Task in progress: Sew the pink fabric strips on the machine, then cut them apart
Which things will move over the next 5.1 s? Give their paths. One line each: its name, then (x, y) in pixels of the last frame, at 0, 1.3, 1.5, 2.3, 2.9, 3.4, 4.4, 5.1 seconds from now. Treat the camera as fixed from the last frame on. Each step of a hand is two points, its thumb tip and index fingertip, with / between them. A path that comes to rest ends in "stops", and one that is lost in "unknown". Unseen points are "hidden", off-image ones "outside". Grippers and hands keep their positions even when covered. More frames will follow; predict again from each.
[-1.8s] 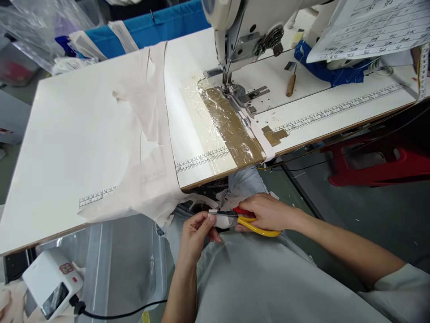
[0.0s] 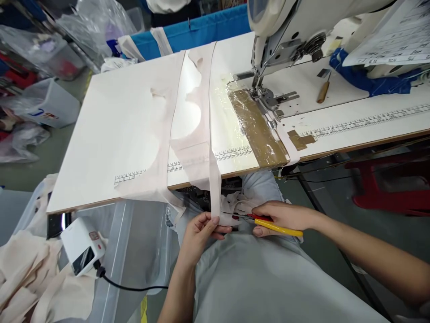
red and yellow scissors: (262, 223) (257, 220) (267, 224) (269, 220) (262, 220) (261, 223) (290, 208) (274, 221)
pink fabric piece: (200, 126) (202, 131) (203, 132) (238, 205) (236, 209) (238, 207) hidden hidden
pink fabric piece: hidden hidden hidden (186, 137) (186, 139) (187, 139) (207, 188) (267, 215)
left hand: (221, 216)/(221, 221) (204, 202)/(199, 194) (215, 194)/(213, 194) (229, 212)/(229, 217) (226, 212)/(228, 222) (227, 212)/(227, 223) (194, 155)/(190, 150) (207, 216)/(208, 220)
right hand: (251, 231)/(268, 223) (248, 225)/(265, 223) (255, 229)/(275, 226) (256, 229)/(274, 225) (251, 233)/(269, 222) (250, 231)/(269, 222) (269, 204)/(273, 205) unknown

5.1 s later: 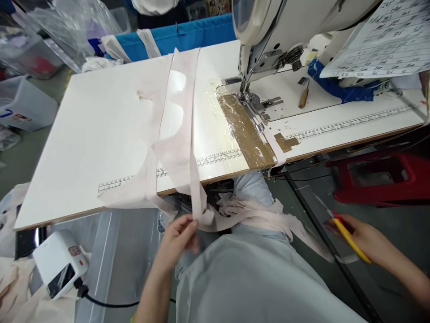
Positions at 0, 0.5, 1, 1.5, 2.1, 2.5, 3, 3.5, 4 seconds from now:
red and yellow scissors: (265, 221) (257, 229) (248, 227) (244, 227) (264, 226) (271, 220) (271, 216) (261, 218) (255, 217)
pink fabric piece: (259, 215) (234, 213) (232, 211) (230, 210) (238, 208) (238, 208) (238, 208) hidden hidden
pink fabric piece: (183, 135) (192, 139) (193, 137) (194, 137) (195, 137) (198, 134) (175, 133) (225, 201) (229, 205)
left hand: (200, 220)/(201, 224) (216, 226)/(218, 232) (217, 226)/(220, 230) (218, 224)/(219, 232) (204, 199)/(205, 199) (204, 204)/(198, 196) (181, 225)/(178, 228) (223, 214)/(222, 222) (222, 211)/(222, 220)

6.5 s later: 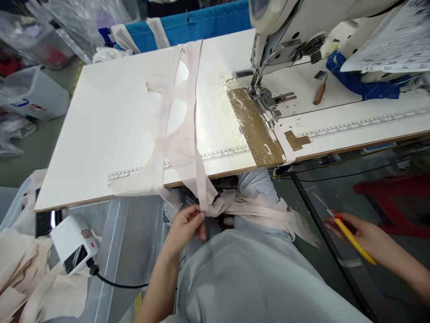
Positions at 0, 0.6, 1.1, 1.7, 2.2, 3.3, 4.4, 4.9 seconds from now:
red and yellow scissors: (341, 225) (250, 218) (247, 218) (250, 220) (274, 218) (256, 222) (254, 217) (371, 210)
pink fabric piece: (259, 211) (227, 208) (227, 205) (228, 203) (228, 203) hidden hidden hidden
pink fabric piece: (187, 135) (190, 136) (192, 135) (192, 133) (201, 112) (234, 209) hidden hidden
pink fabric piece: hidden hidden hidden hidden hidden (197, 138) (198, 138) (215, 182)
left hand: (208, 211)/(208, 216) (213, 218)/(215, 223) (214, 216)/(216, 222) (202, 207)/(196, 197) (192, 209)/(189, 210) (222, 214)/(224, 224) (238, 206)/(235, 211) (189, 123)/(192, 121)
right hand: (321, 225)/(327, 223) (240, 230)/(256, 218) (237, 227)/(255, 217) (239, 226)/(256, 221) (259, 220)/(277, 219) (245, 233)/(263, 223) (242, 219)/(253, 219) (338, 213)/(334, 222)

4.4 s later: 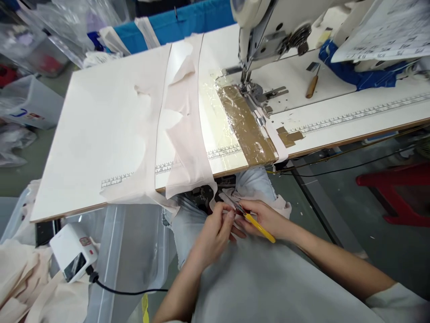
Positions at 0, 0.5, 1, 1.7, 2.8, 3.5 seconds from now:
red and yellow scissors: (249, 217) (367, 206) (303, 213) (248, 219) (246, 218) (245, 222)
pink fabric piece: (188, 139) (207, 183) (261, 213) (226, 210) (227, 205) (231, 205)
left hand: (232, 206)/(230, 212) (179, 124)/(182, 122) (202, 217)/(203, 220) (209, 219)/(212, 224) (212, 216)/(215, 223) (220, 218)/(219, 225)
right hand: (237, 220)/(248, 219) (332, 211)/(329, 220) unknown

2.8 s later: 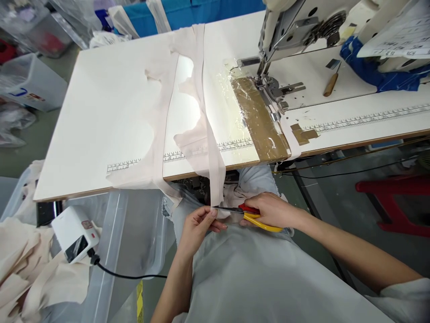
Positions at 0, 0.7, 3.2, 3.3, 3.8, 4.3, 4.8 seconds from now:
red and yellow scissors: (250, 214) (250, 218) hidden (285, 231) (251, 215) (247, 217) (248, 218)
pink fabric piece: hidden hidden (257, 207) (252, 206) (230, 203) stops
left hand: (219, 209)/(219, 216) (227, 211)/(224, 219) (215, 207)/(213, 210) (219, 209)/(218, 211) (213, 213)/(216, 217) (217, 216)/(218, 222) (218, 216)/(219, 222)

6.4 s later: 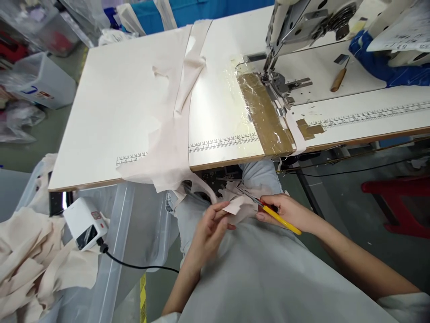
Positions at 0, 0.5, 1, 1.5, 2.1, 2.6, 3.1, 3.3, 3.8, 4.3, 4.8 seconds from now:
red and yellow scissors: (269, 210) (259, 209) (256, 210) (256, 211) (249, 209) (303, 218) (356, 226) (290, 221) (255, 211) (250, 209) (250, 210)
pink fabric piece: (175, 135) (175, 134) (174, 136) (175, 135) (175, 138) (203, 180) (270, 205) (256, 202) (236, 197) (235, 196) (235, 193)
pink fabric piece: hidden hidden hidden hidden hidden (190, 63) (202, 112) (209, 122) stops
left hand: (224, 215)/(228, 208) (228, 205)/(227, 208) (222, 202)/(222, 209) (225, 202)/(224, 209) (238, 200)/(234, 205) (170, 127)/(175, 128) (213, 200)/(212, 206) (222, 207)/(221, 212) (218, 206)/(219, 211) (220, 205)/(221, 210) (221, 204)/(222, 210)
right hand: (252, 215)/(272, 214) (248, 218)/(265, 211) (245, 219)/(263, 209) (245, 218)/(264, 213) (240, 211)/(254, 208) unknown

